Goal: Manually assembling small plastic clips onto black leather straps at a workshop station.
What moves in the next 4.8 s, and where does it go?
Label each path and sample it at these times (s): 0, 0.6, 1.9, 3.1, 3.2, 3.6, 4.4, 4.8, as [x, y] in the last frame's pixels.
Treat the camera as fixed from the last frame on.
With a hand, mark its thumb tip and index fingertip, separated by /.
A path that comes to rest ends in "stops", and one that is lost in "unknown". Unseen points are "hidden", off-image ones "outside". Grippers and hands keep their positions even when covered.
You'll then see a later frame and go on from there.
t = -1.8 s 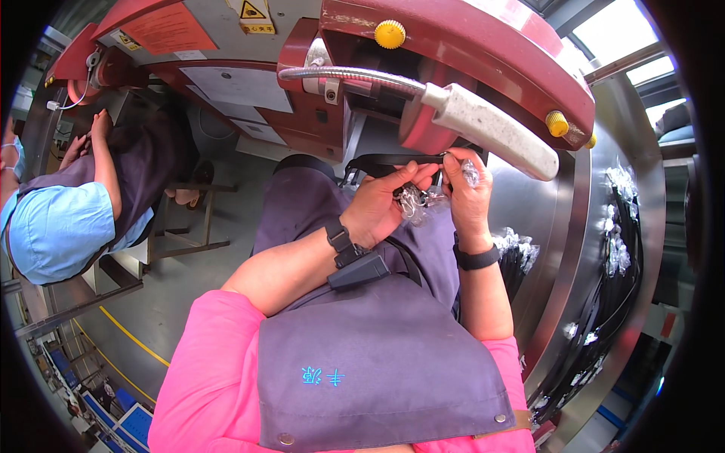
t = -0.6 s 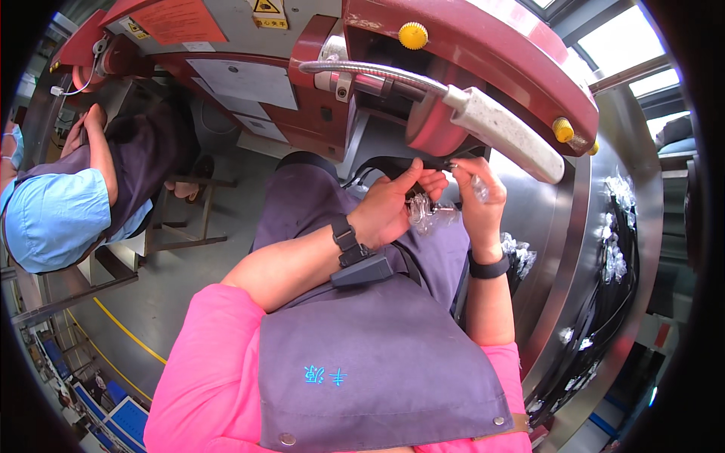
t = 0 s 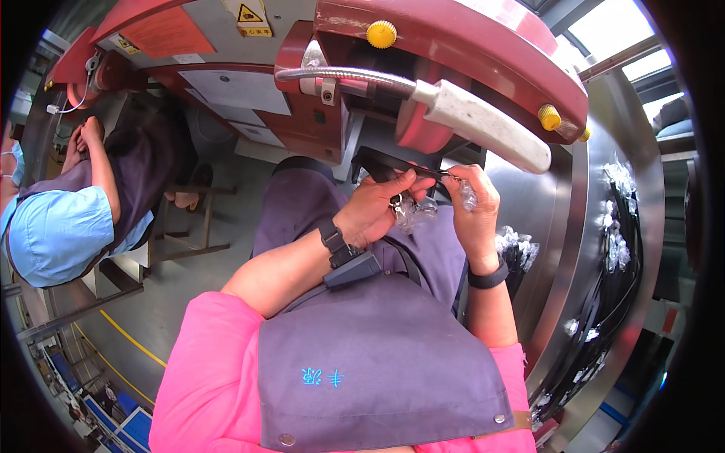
bundle of black leather straps with plastic-wrapped clips: [394, 165] [394, 159] [395, 159] [393, 157] [396, 157] [395, 173] [398, 175] [404, 185]
left hand: [411, 171]/[417, 168] [405, 160]/[417, 164] [407, 162]/[416, 163] [405, 160]/[417, 161] [410, 160]/[420, 161] [409, 176]/[421, 173] [411, 184]/[414, 172] [416, 192]/[425, 196]
right hand: [448, 178]/[454, 172] [445, 154]/[444, 152] [447, 158]/[445, 154] [446, 154]/[445, 152] [451, 156]/[450, 153] [438, 199]/[439, 187] [447, 197]/[463, 191] [474, 184]/[479, 197]

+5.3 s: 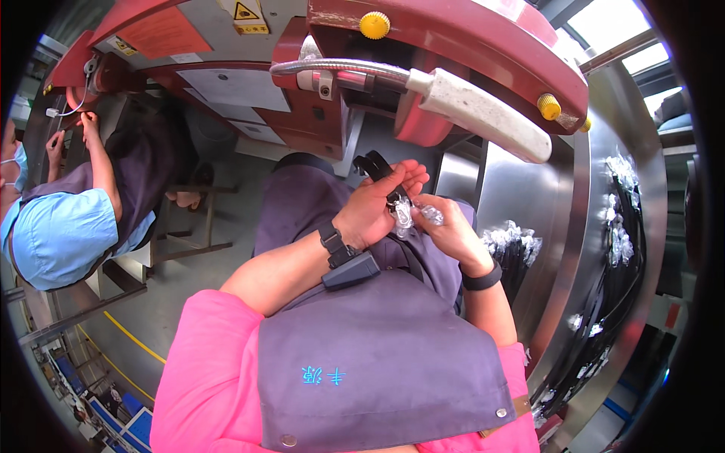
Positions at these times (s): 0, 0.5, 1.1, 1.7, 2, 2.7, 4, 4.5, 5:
bundle of black leather straps with plastic-wrapped clips: [387, 181] [382, 163] [391, 157] [391, 155] [392, 155] [389, 153] [392, 167] [396, 158] [393, 155]
left hand: [399, 165]/[412, 163] [401, 168]/[409, 161] [409, 157]/[422, 160] [407, 154]/[419, 157] [412, 157]/[425, 160] [408, 155]/[418, 155] [410, 163]/[426, 172] [410, 167]/[417, 165] [407, 159]/[414, 164]
right hand: [418, 208]/[417, 203] [437, 179]/[440, 173] [446, 150]/[444, 150] [445, 145]/[442, 143] [453, 151]/[448, 149] [446, 147]/[444, 144] [439, 175]/[438, 164] [446, 178]/[452, 166] [446, 151]/[443, 149]

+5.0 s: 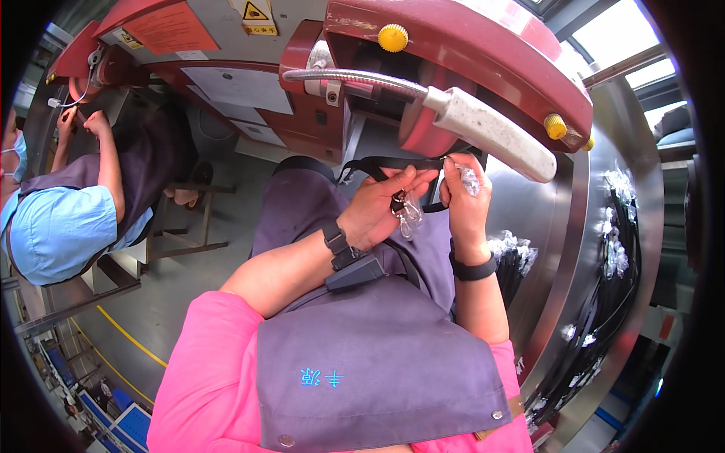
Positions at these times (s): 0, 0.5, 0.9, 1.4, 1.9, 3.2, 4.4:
bundle of black leather straps with plastic-wrapped clips: [397, 163] [395, 162] [397, 161] [397, 160] [399, 161] [403, 168] [431, 210]
left hand: [411, 167]/[417, 173] [408, 164]/[409, 173] [415, 166]/[419, 172] [410, 164]/[413, 173] [414, 166]/[421, 170] [411, 166]/[423, 175] [426, 196]/[422, 214]
right hand: [449, 161]/[446, 159] [448, 154]/[446, 153] [455, 160]/[452, 158] [448, 159]/[447, 155] [453, 161]/[452, 158] [457, 184]/[460, 175] [491, 183]/[487, 196]

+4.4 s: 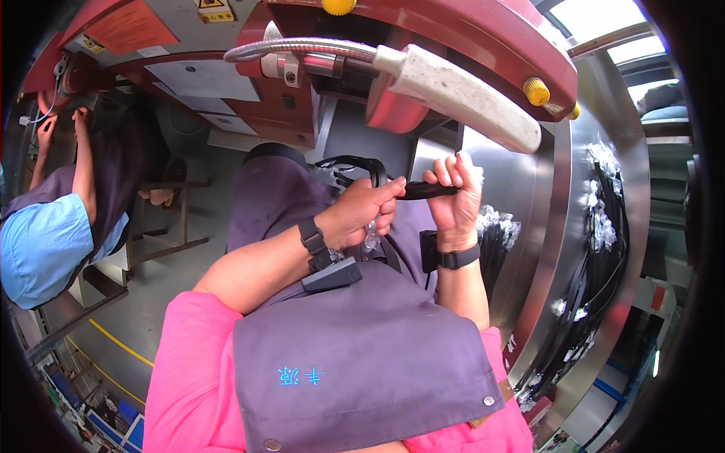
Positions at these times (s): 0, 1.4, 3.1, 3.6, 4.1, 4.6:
bundle of black leather straps with plastic-wrapped clips: [406, 189] [370, 145] [367, 141] [370, 139] [373, 153] [366, 141]
left hand: [400, 174]/[397, 194] [382, 146]/[393, 147] [378, 143]/[387, 144] [384, 142]/[399, 146] [377, 151]/[389, 155] [379, 146]/[393, 153]
right hand: [467, 158]/[464, 171] [423, 140]/[419, 140] [419, 136]/[419, 132] [428, 138]/[425, 134] [408, 176]/[412, 160] [421, 146]/[422, 142]

